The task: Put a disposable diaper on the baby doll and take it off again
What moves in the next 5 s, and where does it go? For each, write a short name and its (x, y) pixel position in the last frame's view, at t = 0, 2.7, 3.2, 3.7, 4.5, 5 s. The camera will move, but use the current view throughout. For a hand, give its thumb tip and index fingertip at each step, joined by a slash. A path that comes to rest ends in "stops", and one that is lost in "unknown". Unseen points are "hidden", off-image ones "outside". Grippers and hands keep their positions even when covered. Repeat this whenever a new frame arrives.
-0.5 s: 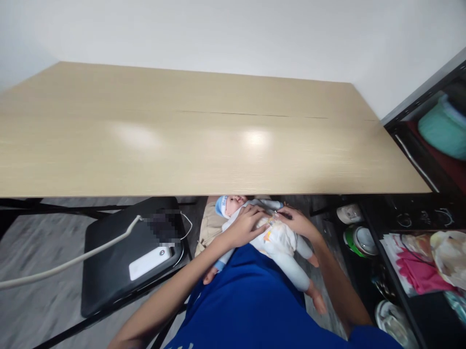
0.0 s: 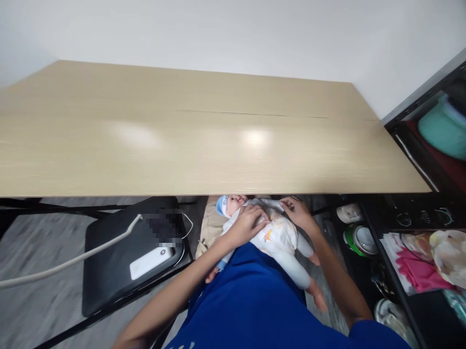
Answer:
baby doll in white outfit: (262, 228) (239, 241) (238, 239) (239, 240) (242, 241) (238, 275)
white disposable diaper: (279, 235) (266, 224) (259, 213) (249, 200) stops
left hand: (269, 222)/(267, 222) (278, 272)/(277, 261) (279, 271)/(278, 259) (279, 269)/(279, 259) (218, 248)/(218, 232) unknown
right hand: (280, 204)/(278, 205) (264, 210)/(266, 206) unknown

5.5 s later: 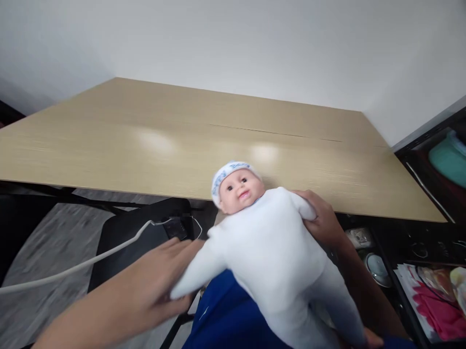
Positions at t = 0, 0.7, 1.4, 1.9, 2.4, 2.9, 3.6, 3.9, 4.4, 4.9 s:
baby doll in white outfit: (273, 254) (275, 199) (266, 141) (264, 128) (263, 126) (262, 123) stops
right hand: (297, 214)/(287, 195) (302, 193)/(306, 188) (285, 141)/(292, 143) (290, 136)/(297, 130) (296, 137)/(298, 134) (301, 134)/(303, 129) (302, 134)/(303, 134) (302, 135)/(303, 134) stops

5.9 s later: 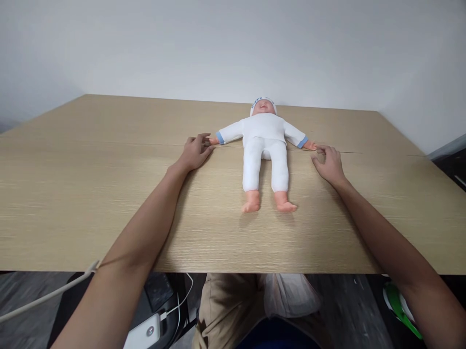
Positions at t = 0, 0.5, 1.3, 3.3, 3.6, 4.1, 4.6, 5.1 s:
white disposable diaper: (290, 295) (290, 295) (290, 295) (301, 318) outside (280, 266) (278, 264) (275, 267)
left hand: (215, 146)/(210, 135) (209, 145)/(212, 139) (208, 146)/(210, 137) (313, 330)/(306, 314) unknown
right hand: (313, 157)/(314, 149) (313, 158)/(314, 149) (311, 157)/(311, 147) (316, 317)/(313, 308) outside (318, 314)/(311, 293) (326, 290)/(328, 273) (259, 243)/(255, 216)

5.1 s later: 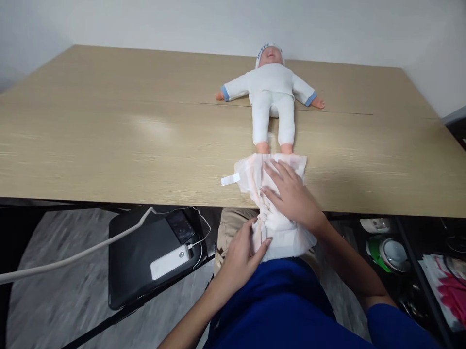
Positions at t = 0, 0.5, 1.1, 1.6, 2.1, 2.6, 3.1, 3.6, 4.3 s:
white disposable diaper: (277, 206) (272, 201) (269, 195) (268, 195) (267, 195) (272, 194) stops
left hand: (265, 238)/(260, 220) (251, 145)/(257, 118) (272, 150)/(288, 142) (272, 153)/(288, 144) (258, 151)/(280, 142) (273, 172)/(290, 172) (272, 175)/(288, 176) (273, 175)/(288, 176) (259, 147)/(286, 140)
right hand: (264, 188)/(261, 167) (265, 198)/(262, 177) (263, 200)/(260, 178) (263, 200)/(260, 178) (264, 200)/(260, 178) (297, 193)/(294, 183) (302, 189)/(296, 180) (313, 186)/(313, 184) (252, 195)/(255, 170)

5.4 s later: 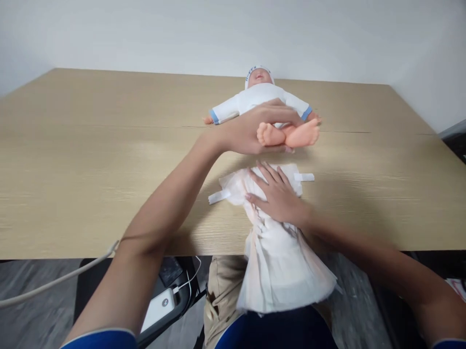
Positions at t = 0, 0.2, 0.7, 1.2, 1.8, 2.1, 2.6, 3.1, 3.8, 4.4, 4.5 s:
baby doll in white outfit: (262, 101) (260, 100) (261, 100) (255, 101) (261, 109) (261, 112) (259, 114) (259, 137) stops
white disposable diaper: (273, 233) (267, 211) (259, 169) (248, 156) (264, 173) (264, 173) (264, 173) (263, 164) (276, 220) (267, 140) (265, 137)
left hand: (293, 150)/(299, 141) (293, 139)/(298, 121) (278, 124)/(285, 108) (278, 126)/(282, 112) (275, 169)/(284, 148) (236, 171)/(246, 160) (229, 173)/(248, 167) (247, 179)/(250, 169) (243, 217)/(249, 215) (254, 115)/(251, 126) (253, 115)/(251, 126)
right hand: (246, 196)/(248, 171) (244, 180)/(248, 159) (241, 142)/(244, 131) (255, 136)/(255, 139) (281, 155)/(273, 123) (298, 167)/(281, 160) (299, 169)/(280, 162) (277, 181)/(269, 163) (299, 215)/(278, 201) (277, 122)/(280, 135) (276, 121)/(272, 132)

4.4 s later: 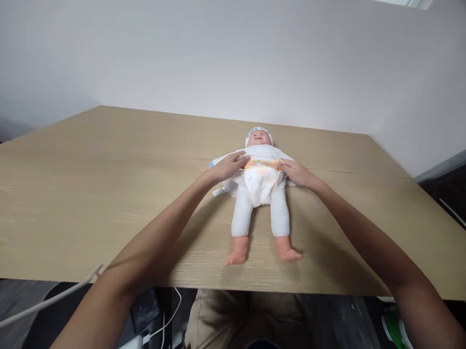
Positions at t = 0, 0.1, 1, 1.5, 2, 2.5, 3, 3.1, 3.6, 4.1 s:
white disposable diaper: (261, 181) (260, 178) (254, 174) (246, 173) (252, 183) (261, 190) (257, 190) (257, 190) (257, 189) (256, 184)
left hand: (255, 157)/(252, 163) (254, 156)/(252, 163) (249, 158)/(244, 171) (244, 161)/(234, 170) (259, 177)/(260, 176) (279, 173)/(276, 172) (284, 184)/(279, 174) (284, 184)/(279, 175) (283, 184)/(279, 172) (280, 183)/(283, 163)
right hand: (273, 162)/(276, 172) (272, 161)/(270, 168) (287, 164)/(285, 162) (262, 181)/(251, 162) (264, 179)/(256, 161) (289, 188)/(293, 188) (290, 189)/(296, 189) (289, 189)/(296, 190) (289, 187)/(294, 195) (276, 170)/(283, 177)

